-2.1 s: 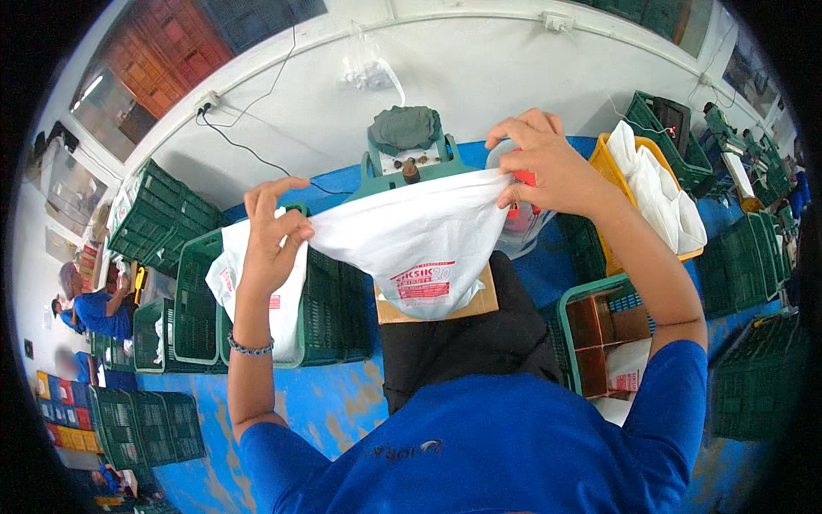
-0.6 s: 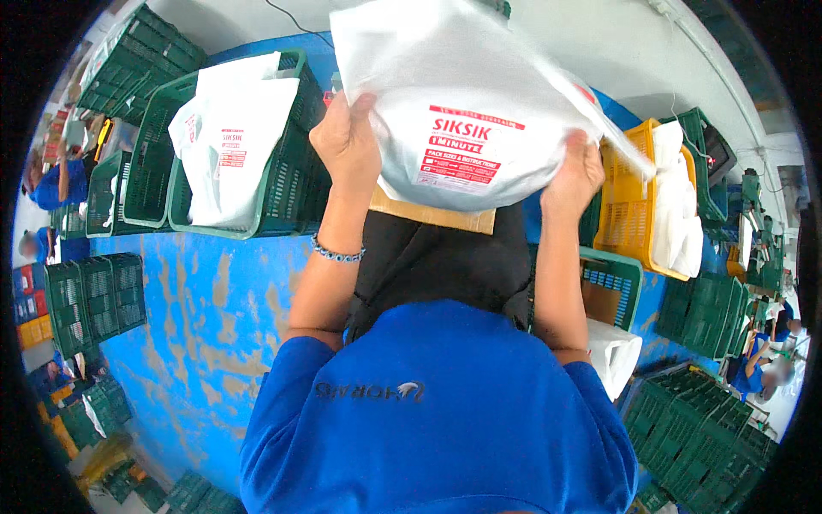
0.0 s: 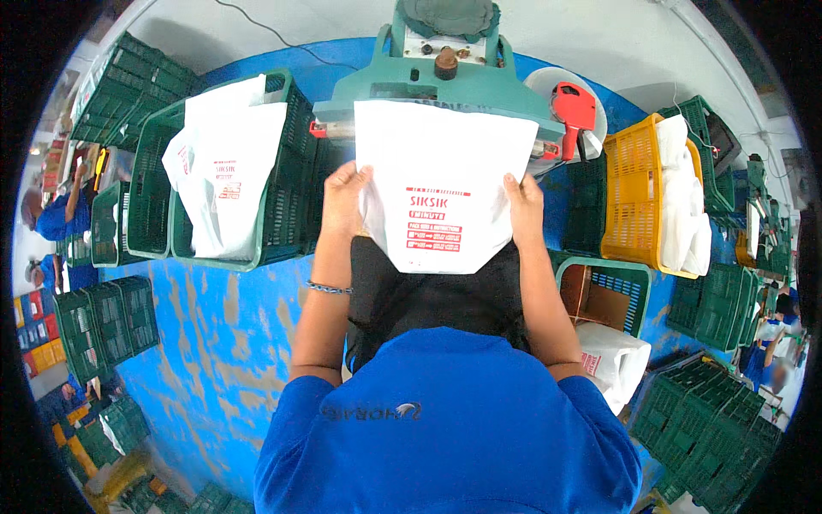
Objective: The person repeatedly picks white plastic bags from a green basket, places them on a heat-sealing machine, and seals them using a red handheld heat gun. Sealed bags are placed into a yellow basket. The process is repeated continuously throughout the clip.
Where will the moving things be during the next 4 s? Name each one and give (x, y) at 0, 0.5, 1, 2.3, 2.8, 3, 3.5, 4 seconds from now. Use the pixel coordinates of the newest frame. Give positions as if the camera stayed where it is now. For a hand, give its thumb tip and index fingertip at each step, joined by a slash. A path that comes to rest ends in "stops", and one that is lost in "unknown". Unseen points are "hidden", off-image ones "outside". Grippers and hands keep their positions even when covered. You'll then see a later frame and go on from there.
white plastic bag with red print: (439, 184) (435, 199) (434, 202) (432, 196) (438, 182) (427, 179) (440, 184) (450, 198)
red handheld label gun: (573, 111) (573, 111) (573, 111) (574, 108) (602, 226) (485, 233) (604, 206) (577, 110)
left hand: (369, 167)/(377, 166) (365, 152)/(364, 155) (359, 137)/(363, 137) (370, 177)/(368, 171) (375, 163)/(377, 158) (377, 160)/(380, 155) (381, 172)/(378, 162) (424, 230)/(406, 208)
right hand: (510, 173)/(503, 172) (506, 159)/(502, 167) (512, 149)/(506, 150) (562, 146)/(586, 140) (552, 270)/(560, 252) (483, 290)/(498, 260) (594, 258)/(601, 243) (567, 139)/(597, 142)

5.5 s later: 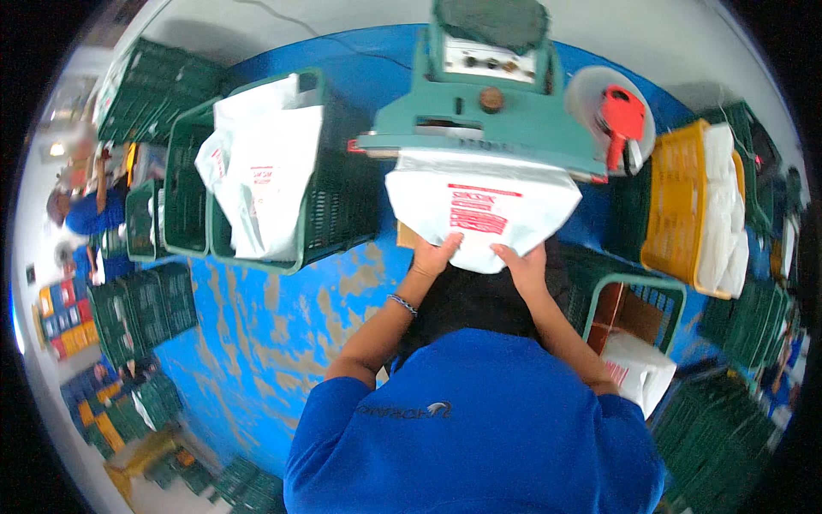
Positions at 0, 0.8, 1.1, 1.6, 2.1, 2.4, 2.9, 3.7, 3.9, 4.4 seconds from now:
white plastic bag with red print: (480, 208) (462, 193) (461, 183) (472, 198) (475, 203) (477, 202) (472, 204) (396, 207) (230, 185) (257, 171)
white plastic bag with red print: (638, 373) (638, 373) (638, 373) (638, 373) (638, 373) (638, 373) (638, 373) (638, 373) (638, 373) (632, 396)
left hand: (459, 235)/(451, 222) (450, 222)/(437, 205) (448, 219)/(433, 200) (452, 233)/(439, 212) (386, 152)/(387, 131) (388, 143)/(398, 132) (402, 194)/(413, 183) (263, 205)/(263, 209) (177, 181)/(173, 180) (309, 156)/(311, 159)
right hand: (494, 245)/(516, 219) (508, 232)/(534, 208) (570, 188)/(573, 165) (574, 196)/(569, 177) (550, 204)/(544, 193) (551, 206)/(543, 194) (560, 174)/(546, 166) (617, 249)/(594, 223) (600, 263)/(589, 253) (636, 365)/(652, 368)

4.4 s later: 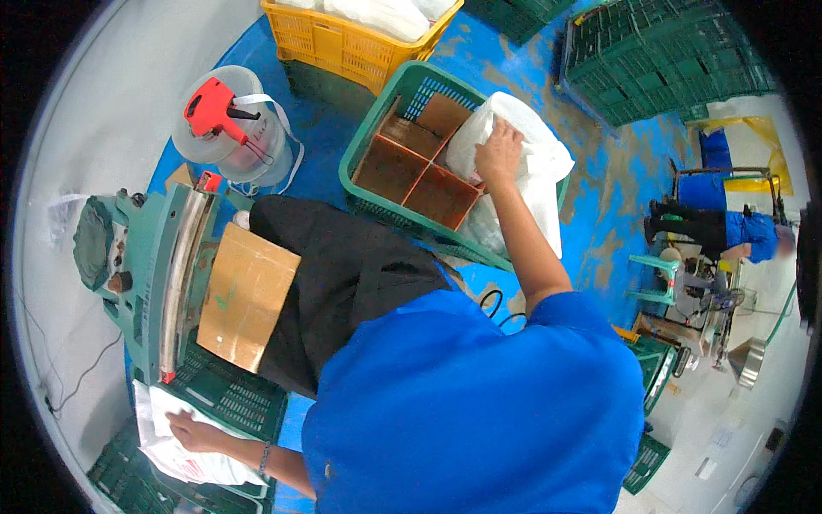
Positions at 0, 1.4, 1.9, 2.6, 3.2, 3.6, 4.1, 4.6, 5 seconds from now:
white plastic bag with red print: (186, 443) (203, 458) stops
white plastic bag with red print: (520, 154) (133, 422) (146, 425) (132, 512) (132, 461) (148, 406) (147, 378) (210, 319) (187, 337)
left hand: (168, 414)/(176, 410) (172, 421)/(155, 422) (147, 487)/(144, 501) (125, 456)/(118, 464) (123, 415)/(110, 421) (156, 391)/(142, 386) (177, 383)/(173, 381) (221, 351)/(228, 348) (175, 349)/(176, 341)
right hand: (475, 144)/(487, 124) (172, 245)/(169, 235) (153, 235)/(146, 223) (132, 300)/(110, 281) (115, 270)/(98, 245) (180, 256)/(175, 231) (179, 240)/(185, 227) (242, 224)/(248, 228) (216, 211)/(215, 208)

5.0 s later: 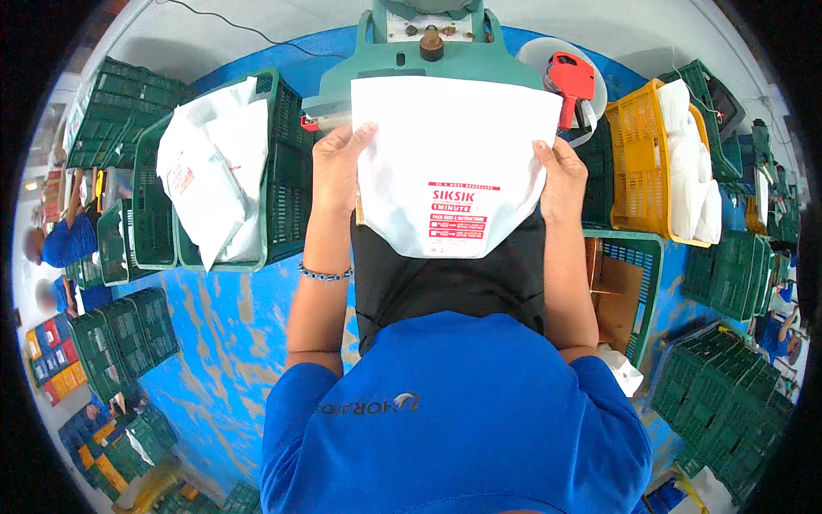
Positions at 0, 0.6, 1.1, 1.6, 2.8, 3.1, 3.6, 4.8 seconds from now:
white plastic bag with red print: (452, 164) (444, 179) (442, 186) (442, 175) (448, 165) (434, 164) (446, 171) (449, 174)
red handheld label gun: (570, 81) (570, 81) (570, 81) (570, 81) (579, 207) (508, 202) (612, 123) (571, 79)
left hand: (371, 130)/(376, 127) (367, 129)/(373, 130) (359, 129)/(365, 128) (369, 177)/(373, 169) (378, 149)/(383, 145) (380, 146)/(384, 140) (382, 163)/(383, 160) (431, 230)/(410, 193)
right hand: (537, 144)/(533, 138) (520, 128)/(518, 129) (520, 125)/(515, 128) (530, 165)/(528, 173) (550, 255)/(560, 232) (517, 259)/(529, 238) (607, 172)/(616, 163) (473, 216)/(483, 183)

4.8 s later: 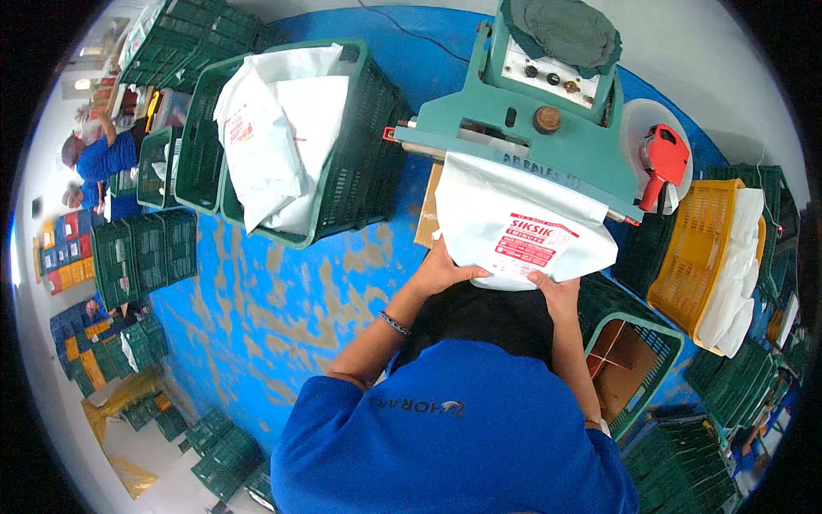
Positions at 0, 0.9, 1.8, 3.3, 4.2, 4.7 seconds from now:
white plastic bag with red print: (520, 225) (506, 223) (500, 192) (507, 211) stops
left hand: (485, 276)/(476, 229) (480, 267)/(474, 234) (482, 257)/(478, 224) (420, 145)/(437, 136) (428, 154)/(458, 153) (443, 156)/(475, 151)
right hand: (529, 274)/(548, 243) (521, 278)/(540, 244) (617, 227)/(622, 202) (592, 251)/(581, 231) (595, 209)/(588, 193) (596, 216)/(590, 196)

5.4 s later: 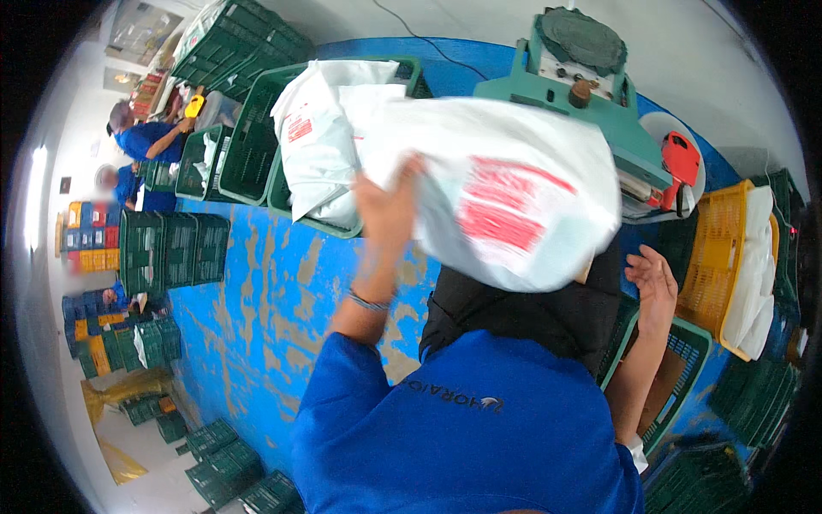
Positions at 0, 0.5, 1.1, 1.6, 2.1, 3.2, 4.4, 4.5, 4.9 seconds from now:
white plastic bag with red print: (501, 193) (324, 103) (342, 125) stops
white plastic bag with red print: hidden (614, 455) (593, 443) (597, 439) (632, 498) (688, 276) (716, 346) (692, 316) (624, 218)
left hand: (416, 158)/(396, 160) (335, 141)/(317, 130) (381, 114)/(375, 116) (459, 140)/(453, 141) (579, 277)/(580, 273) (563, 182)/(567, 162) (481, 59)/(503, 45) (500, 88)/(509, 61) (543, 137)/(539, 112)
right hand: (660, 261)/(643, 249) (609, 326)/(606, 317) (606, 461)/(606, 471) (611, 461)/(607, 461) outside (747, 204)/(727, 195) (759, 219)/(766, 230) (733, 210)/(740, 218) (703, 216)/(734, 189)

